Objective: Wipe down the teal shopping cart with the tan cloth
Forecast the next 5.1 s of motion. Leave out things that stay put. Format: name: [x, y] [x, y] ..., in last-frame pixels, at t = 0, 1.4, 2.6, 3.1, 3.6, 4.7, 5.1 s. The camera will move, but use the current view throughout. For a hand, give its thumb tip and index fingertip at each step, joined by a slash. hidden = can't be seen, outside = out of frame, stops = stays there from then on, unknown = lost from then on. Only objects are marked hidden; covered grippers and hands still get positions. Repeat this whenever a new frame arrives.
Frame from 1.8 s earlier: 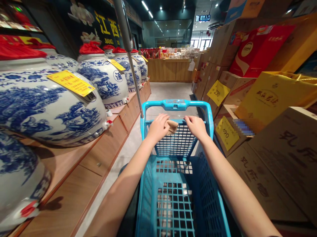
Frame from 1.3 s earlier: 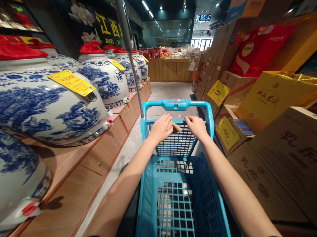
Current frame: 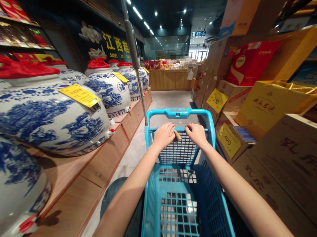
tan cloth: [176, 135] [177, 131] [178, 134] [174, 132] [176, 132] [167, 119] [169, 130]
left hand: [173, 132]/[175, 126] [172, 128]/[176, 124] [175, 130]/[179, 125] [170, 129]/[173, 126] [172, 129]/[174, 124] [161, 120]/[166, 111] [165, 130]/[172, 123]
right hand: [186, 127]/[185, 130] [196, 128]/[194, 125] [192, 131]/[190, 127] stops

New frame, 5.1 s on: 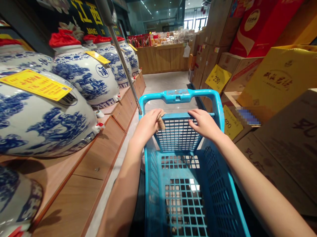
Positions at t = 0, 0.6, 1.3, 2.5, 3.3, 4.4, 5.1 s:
tan cloth: [161, 121] [161, 114] [167, 116] [187, 116] [197, 115] [195, 116] [186, 117]
left hand: [156, 122]/[164, 112] [156, 118]/[163, 112] [167, 121]/[166, 106] [165, 119]/[167, 114] [166, 121]/[167, 114] stops
right hand: [189, 120]/[184, 113] [189, 120]/[186, 113] [174, 128]/[165, 109] [190, 120]/[186, 116] [202, 120]/[197, 115] [196, 116]/[190, 115] [191, 119]/[184, 115]

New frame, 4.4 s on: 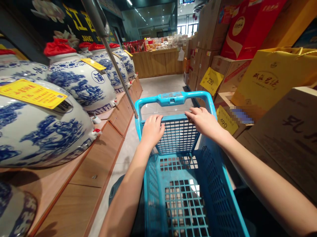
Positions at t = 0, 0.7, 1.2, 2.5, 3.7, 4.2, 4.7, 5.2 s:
tan cloth: [191, 118] [182, 119] [178, 121] [183, 118] [181, 120] [178, 120] [184, 117] [181, 119]
right hand: [192, 117]/[186, 117] [187, 120]/[180, 117] [184, 124]/[177, 119] stops

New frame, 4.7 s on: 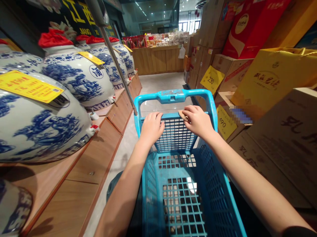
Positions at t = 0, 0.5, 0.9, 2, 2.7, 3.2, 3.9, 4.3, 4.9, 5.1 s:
tan cloth: [183, 116] [181, 118] [178, 119] [179, 119] [180, 118] [177, 119] [177, 119] [176, 118] [180, 117] [175, 118]
right hand: [186, 120]/[179, 116] [185, 122]/[178, 117] [183, 123]/[175, 118] [183, 123]/[175, 118] [184, 122]/[176, 118] [183, 123]/[175, 118] [183, 124]/[174, 118] [182, 123]/[174, 118] [182, 120]/[176, 116] [181, 122]/[173, 118]

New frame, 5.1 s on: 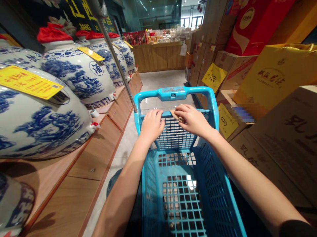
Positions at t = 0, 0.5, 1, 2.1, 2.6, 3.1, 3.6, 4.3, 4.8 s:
tan cloth: [176, 116] [180, 115] [175, 116] [179, 110] [174, 117] [176, 115] [156, 118] [146, 116] [152, 120]
left hand: [163, 119]/[165, 112] [164, 119]/[164, 112] [163, 119]/[164, 110] [169, 121]/[173, 112] [173, 125]/[176, 108] [170, 122]/[176, 111] [152, 122]/[158, 110] [144, 119]/[149, 110] [145, 121]/[152, 113]
right hand: [182, 120]/[174, 116] [182, 119]/[174, 114] [180, 122]/[171, 111] [183, 117]/[178, 110] [179, 121]/[171, 111] [178, 122]/[181, 109] stops

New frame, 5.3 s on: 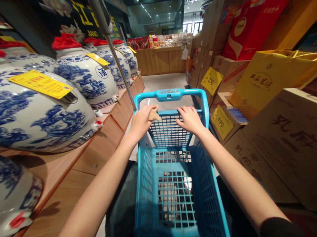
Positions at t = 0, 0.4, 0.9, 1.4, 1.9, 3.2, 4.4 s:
tan cloth: [154, 116] [168, 113] [179, 111] [204, 112] [204, 114] [189, 117] [191, 114]
left hand: [150, 118]/[157, 110] [165, 116]/[170, 104] [182, 116]/[177, 100] [177, 118]/[180, 111] [178, 122]/[180, 112] stops
right hand: [177, 119]/[177, 110] [176, 120]/[176, 107] [183, 114]/[176, 106] [205, 113]/[200, 111] [206, 116]/[199, 111] [190, 119]/[187, 112] [195, 118]/[186, 114]

